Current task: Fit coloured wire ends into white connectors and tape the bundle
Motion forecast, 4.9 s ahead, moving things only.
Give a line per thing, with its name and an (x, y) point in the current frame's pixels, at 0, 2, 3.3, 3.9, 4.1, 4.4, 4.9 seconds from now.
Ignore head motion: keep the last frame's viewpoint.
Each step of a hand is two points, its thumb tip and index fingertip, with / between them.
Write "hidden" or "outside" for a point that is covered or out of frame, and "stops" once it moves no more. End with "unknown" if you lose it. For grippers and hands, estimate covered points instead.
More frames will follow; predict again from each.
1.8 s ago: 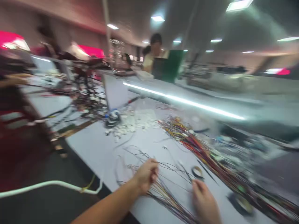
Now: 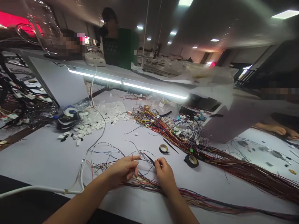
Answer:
multicoloured wire harness: (149, 180) (116, 165) (136, 172) (135, 173) stops
left hand: (139, 160)/(141, 156) (79, 135)/(83, 132) (127, 157)/(126, 153) (129, 158)/(128, 155) (130, 159)/(130, 156) (130, 161)/(133, 159) (127, 156)/(129, 157)
right hand: (156, 161)/(156, 166) (129, 150)/(130, 150) (137, 162)/(137, 166) (137, 164)/(134, 167) (136, 163)/(134, 167) (137, 163)/(132, 155) (133, 164)/(132, 165)

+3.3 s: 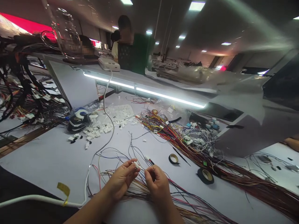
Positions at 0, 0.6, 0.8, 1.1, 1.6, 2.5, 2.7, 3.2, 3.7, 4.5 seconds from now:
multicoloured wire harness: (146, 184) (145, 185) (145, 186) (143, 187) (144, 188) (145, 187) (144, 188) (145, 187) (152, 185) (162, 189)
small white connector: (136, 165) (139, 168) (139, 168) (140, 168) (138, 169) (136, 166) (138, 168) (132, 151) (133, 139) (164, 132)
left hand: (136, 165)/(135, 160) (139, 167)/(137, 164) (140, 168)/(139, 165) (140, 171)/(143, 168) (137, 165)/(139, 166) (137, 166)/(136, 161) (139, 169)/(137, 164) (133, 152)/(133, 146) (133, 140)/(134, 136) (156, 167)/(156, 170)
right hand: (147, 172)/(147, 177) (146, 174)/(144, 178) (146, 173)/(144, 178) (146, 173)/(142, 163) (144, 175)/(142, 176) (145, 174)/(146, 182) (144, 174)/(144, 181) (137, 162)/(134, 151) (153, 161)/(151, 165) (173, 161)/(170, 162)

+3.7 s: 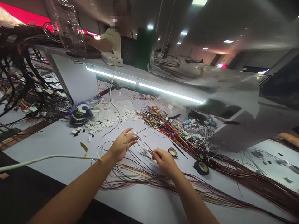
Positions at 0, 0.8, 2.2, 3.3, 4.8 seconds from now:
multicoloured wire harness: (152, 174) (162, 177) (155, 172) (148, 180) (151, 180)
small white connector: (135, 133) (166, 127) (142, 137) (146, 148) (146, 148)
left hand: (135, 134)/(135, 130) (156, 159)/(156, 161) (117, 135)/(126, 130) (102, 181)/(107, 177) (139, 210)/(142, 189)
right hand: (153, 153)/(151, 157) (172, 152)/(169, 154) (155, 144)/(153, 144) (159, 200)/(153, 194) (155, 210)/(150, 197)

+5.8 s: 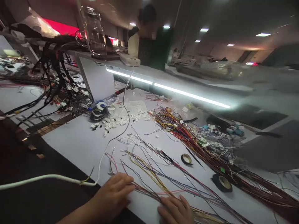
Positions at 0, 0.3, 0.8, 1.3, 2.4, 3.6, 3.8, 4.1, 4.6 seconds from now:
multicoloured wire harness: (159, 184) (159, 184) (161, 185) (162, 188) (161, 189) (161, 194) stops
left hand: (128, 193)/(134, 186) (139, 219)/(146, 202) (123, 178)/(121, 179) (112, 166)/(108, 165) (116, 176)/(119, 161) (146, 216)/(154, 193) stops

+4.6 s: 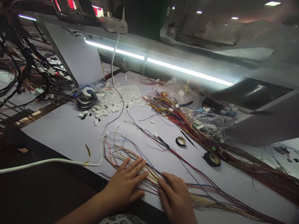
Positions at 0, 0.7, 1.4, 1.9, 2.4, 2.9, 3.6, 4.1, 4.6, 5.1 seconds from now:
multicoloured wire harness: (155, 174) (155, 176) (155, 176) (155, 176) (157, 176) (157, 178) (172, 181) (175, 183) (174, 184) (176, 185)
left hand: (142, 193)/(149, 174) (142, 192)/(149, 174) (142, 193)/(149, 176) (142, 192)/(149, 176) (143, 204)/(147, 203) (131, 186)/(139, 183) (114, 165)/(111, 165) unknown
right hand: (163, 190)/(159, 181) (164, 189)/(158, 181) (163, 189)/(158, 181) (163, 189)/(158, 179) (165, 196)/(160, 187) (164, 203)/(159, 197) (182, 210)/(175, 202) (209, 206)/(203, 195) (199, 205)/(194, 198) (197, 209)/(196, 207)

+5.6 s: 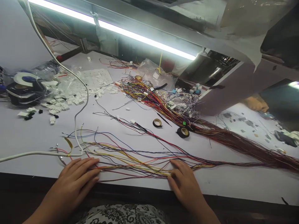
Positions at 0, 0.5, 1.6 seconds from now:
multicoloured wire harness: (153, 166) (144, 165) (144, 162)
left hand: (96, 179)/(102, 171) (108, 179)/(115, 165) (117, 177)/(117, 167)
right hand: (172, 177)/(173, 178) (161, 181)/(158, 169) (158, 149)/(156, 143)

